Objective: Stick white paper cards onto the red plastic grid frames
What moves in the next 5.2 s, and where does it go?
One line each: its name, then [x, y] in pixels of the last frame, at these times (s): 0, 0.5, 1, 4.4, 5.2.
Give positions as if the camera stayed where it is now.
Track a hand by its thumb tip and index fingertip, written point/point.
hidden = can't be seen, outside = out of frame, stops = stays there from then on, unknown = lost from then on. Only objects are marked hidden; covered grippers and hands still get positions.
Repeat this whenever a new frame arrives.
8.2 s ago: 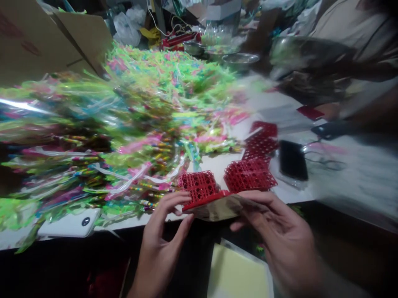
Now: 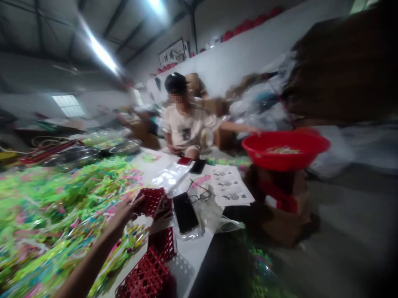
left hand: [149, 196]/[144, 208] outside unknown

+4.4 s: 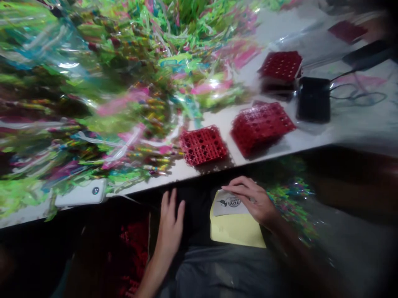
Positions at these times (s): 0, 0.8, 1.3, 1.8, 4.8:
yellow sticker backing sheet: [236, 222] [275, 264] [246, 252] [240, 253] [232, 205]
white printed paper card: [231, 204] [267, 228] [245, 226] [242, 219] [273, 182]
right hand: [235, 191]/[221, 188] [269, 205]/[247, 189] [246, 208]/[237, 204] [239, 205]/[240, 208] [291, 186]/[287, 163]

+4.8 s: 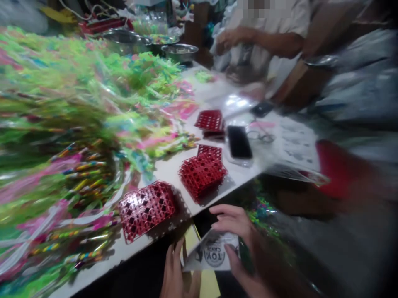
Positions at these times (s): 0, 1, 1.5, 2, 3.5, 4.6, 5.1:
red plastic grid frame: [147, 209] [147, 209] [147, 209] hidden hidden [135, 259] outside
yellow sticker backing sheet: [200, 269] [195, 284] stops
white printed paper card: [211, 252] outside [147, 236] [141, 214] [145, 211] [131, 251] outside
left hand: [189, 263]/[183, 242] outside [111, 243]/[114, 242] [107, 223]/[102, 216] [116, 217]/[115, 214] [64, 270]/[74, 242] outside
right hand: [232, 246]/[216, 229] [206, 248]/[208, 250] [175, 213]/[170, 221] [167, 199]/[165, 199] [162, 201]/[169, 196] [168, 220]/[174, 211] [169, 264]/[171, 262]

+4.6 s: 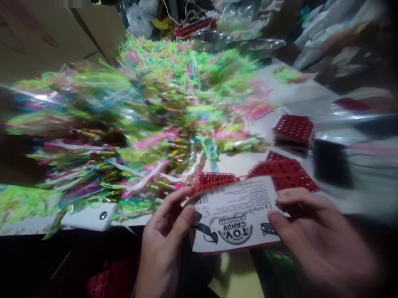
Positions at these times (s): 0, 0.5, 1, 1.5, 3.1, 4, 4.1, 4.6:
red plastic grid frame: [235, 223] [250, 269] outside [243, 296] outside hidden hidden [393, 187]
yellow sticker backing sheet: [235, 276] [235, 276] [235, 276] [235, 276] [235, 276] [235, 276] [235, 276] [234, 262]
white printed paper card: [234, 215] [256, 281] outside outside [272, 238] outside outside hidden
left hand: [191, 204]/[183, 189] [195, 245]/[198, 256] outside outside outside outside outside [223, 297]/[225, 245]
right hand: [272, 207]/[277, 202] [288, 243]/[277, 243] outside outside outside/[256, 237] outside outside outside/[387, 153]

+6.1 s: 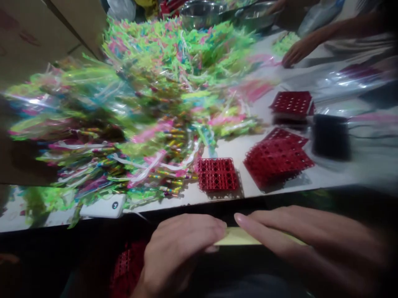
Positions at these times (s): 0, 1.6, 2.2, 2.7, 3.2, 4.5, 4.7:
yellow sticker backing sheet: [246, 237] [243, 227] [221, 135] stops
white printed paper card: hidden hidden hidden [256, 226] [296, 222] [248, 219] [244, 216]
stack of red plastic grid frames: [217, 175] [217, 175] [217, 175] [217, 175] [229, 192] stops
left hand: [214, 254]/[228, 233] [217, 184]/[204, 211] [207, 135]/[193, 111] [208, 202]/[221, 184] [243, 213]/[224, 184] [217, 231]/[227, 230] [204, 230]/[217, 229]

